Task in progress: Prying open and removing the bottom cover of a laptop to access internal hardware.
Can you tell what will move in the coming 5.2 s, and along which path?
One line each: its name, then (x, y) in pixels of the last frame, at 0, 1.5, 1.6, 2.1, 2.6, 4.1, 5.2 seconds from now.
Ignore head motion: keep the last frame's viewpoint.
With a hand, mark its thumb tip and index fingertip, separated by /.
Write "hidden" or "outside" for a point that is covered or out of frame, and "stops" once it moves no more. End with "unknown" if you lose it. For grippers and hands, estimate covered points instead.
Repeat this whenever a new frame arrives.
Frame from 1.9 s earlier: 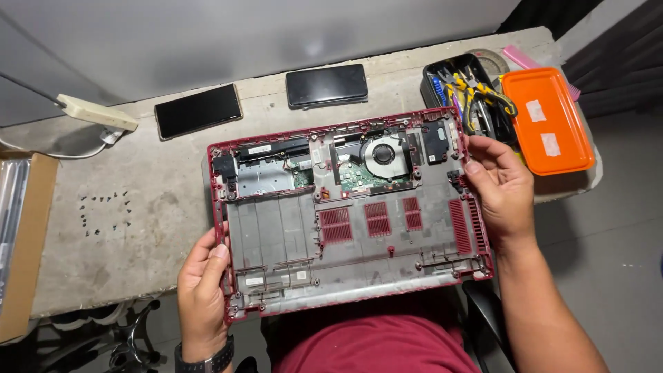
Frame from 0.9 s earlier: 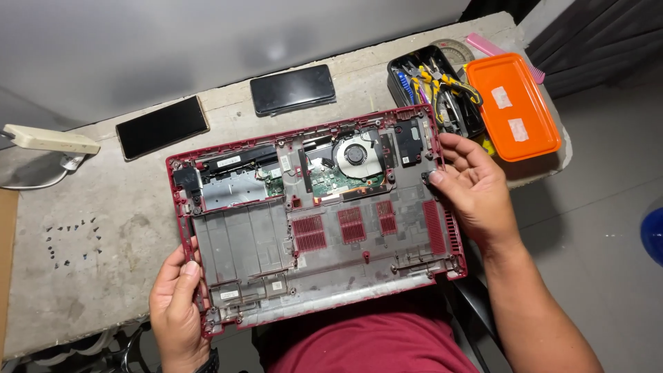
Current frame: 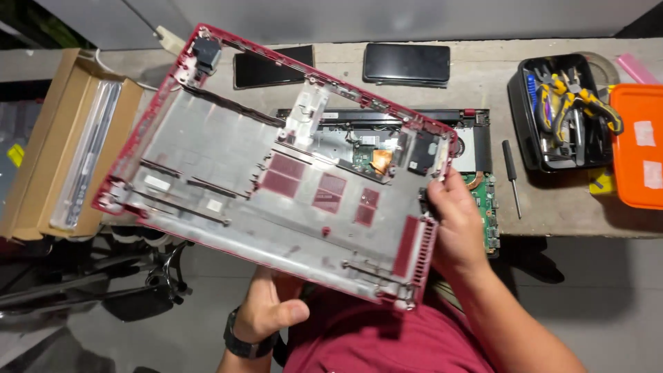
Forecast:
red laptop bottom cover: (290, 174) (72, 134) (55, 116) (87, 119) (89, 119) hidden (43, 126)
left hand: (304, 306)/(305, 234) (21, 208)/(31, 208) (4, 186)/(16, 211) (19, 167)/(28, 175) (14, 176)/outside (314, 200)/(308, 177) (317, 198)/(315, 175)
right hand: (431, 183)/(425, 161) (374, 202)/(358, 193) (372, 203)/(356, 195) (373, 192)/(361, 193) (393, 184)/(380, 185) (472, 184)/(467, 166) (434, 177)/(417, 151)

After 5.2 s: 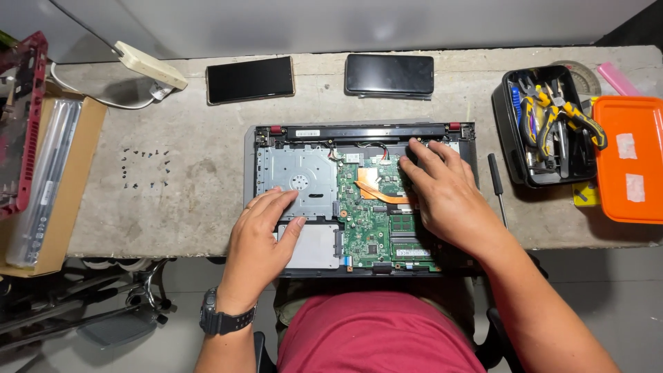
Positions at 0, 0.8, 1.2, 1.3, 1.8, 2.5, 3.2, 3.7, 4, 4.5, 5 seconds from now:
left hand: (301, 218)/(298, 194) (310, 213)/(305, 192) (306, 209)/(303, 189) (299, 191)/(297, 176) (296, 139)/(301, 127) (303, 140)/(300, 128) (297, 135)/(299, 130) (296, 134)/(297, 134) (296, 134)/(298, 134) (297, 134)/(298, 129) (300, 127)/(300, 119)
right hand: (421, 191)/(403, 164) (406, 161)/(401, 156) (384, 152)/(392, 147) (385, 150)/(393, 147) (439, 128)/(434, 119) stops

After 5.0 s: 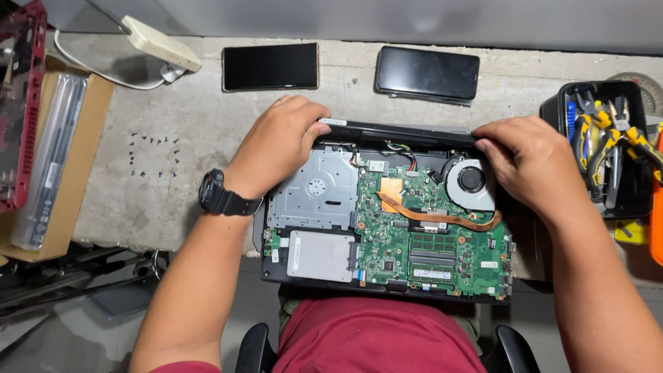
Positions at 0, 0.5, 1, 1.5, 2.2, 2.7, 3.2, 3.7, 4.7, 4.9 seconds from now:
left hand: (326, 128)/(327, 119) (325, 130)/(327, 117) (332, 124)/(334, 113) (331, 132)/(337, 109) (327, 135)/(335, 117) (331, 142)/(332, 125) (328, 144)/(331, 130) (326, 134)/(330, 120) (323, 136)/(327, 120) (325, 140)/(329, 119)
right hand: (480, 143)/(477, 134) (482, 143)/(476, 132) (499, 132)/(492, 119) (486, 138)/(483, 116) (482, 147)/(477, 126) (483, 151)/(480, 133) (482, 154)/(479, 138) (480, 147)/(473, 131) stops

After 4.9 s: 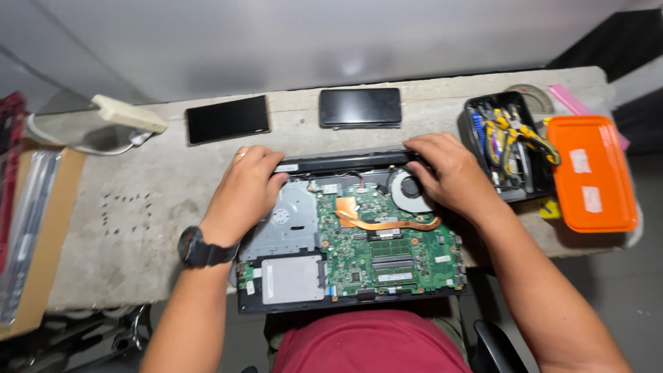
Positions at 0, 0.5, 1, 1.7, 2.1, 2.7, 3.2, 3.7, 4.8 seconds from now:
red laptop bottom cover: (8, 166) (8, 166) (8, 166) (8, 166) (8, 166) (0, 201) outside outside outside
left hand: (282, 175)/(283, 157) (328, 209)/(329, 189) (345, 228)/(349, 207) (218, 279)/(216, 264) (40, 305)/(25, 295) outside/(14, 267) outside outside outside
right hand: (411, 163)/(403, 146) (465, 201)/(461, 188) (489, 211)/(485, 204) (288, 264)/(278, 257) (192, 305)/(184, 302) (94, 254)/(92, 249) (24, 278)/outside outside (20, 266)/(19, 253)

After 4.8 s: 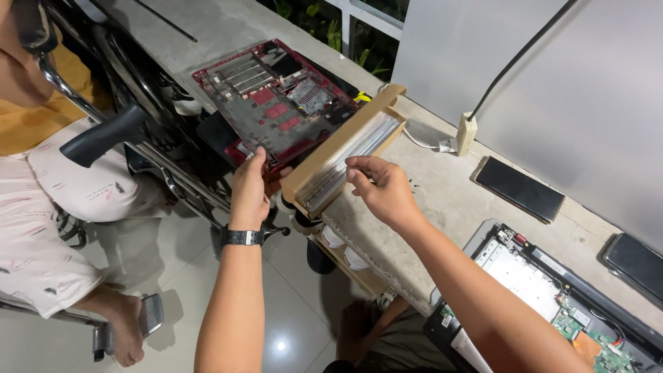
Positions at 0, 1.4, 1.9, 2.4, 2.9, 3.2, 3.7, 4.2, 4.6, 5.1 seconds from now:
red laptop bottom cover: (278, 104) (274, 110) (278, 103) (270, 49) (398, 185) (419, 219) (400, 263) (458, 292) (482, 299) (443, 264)
left hand: (261, 151)/(270, 158) (260, 186)/(262, 176) (275, 156)/(275, 158) (273, 156)/(265, 141) (364, 287)/(364, 264) (390, 324)/(387, 294) outside/(397, 343) outside outside (411, 368)/(422, 340)
right hand: (349, 173)/(347, 163) (338, 207)/(334, 193) (377, 221)/(371, 211) (391, 230)/(387, 214) (522, 264)/(494, 243) (518, 303)/(509, 296) (541, 324)/(540, 330) outside outside outside

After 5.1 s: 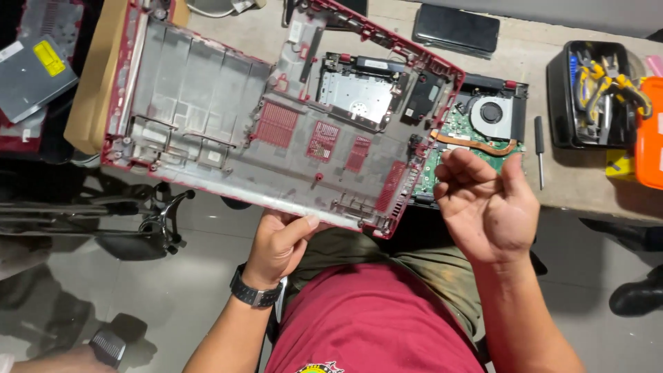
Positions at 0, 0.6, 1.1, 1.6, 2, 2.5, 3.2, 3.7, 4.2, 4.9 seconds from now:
red laptop bottom cover: (282, 119) (262, 113) (67, 113) outside (12, 40) outside outside hidden hidden hidden
left hand: (316, 222)/(313, 196) (300, 224)/(293, 194) (91, 207)/(91, 176) outside (23, 90)/(14, 86) (19, 102)/(33, 105) (213, 91)/(213, 97) (425, 178)/(418, 185) (397, 157)/(387, 173) (332, 136)/(329, 130)
right hand: (520, 158)/(459, 151) (460, 155)/(439, 157) (363, 160)/(369, 170) (364, 139)/(347, 147) (370, 139)/(355, 151) (368, 149)/(353, 165) (383, 175)/(377, 178) (550, 162)/(522, 189) (515, 183)/(518, 165) (566, 164)/(562, 160)

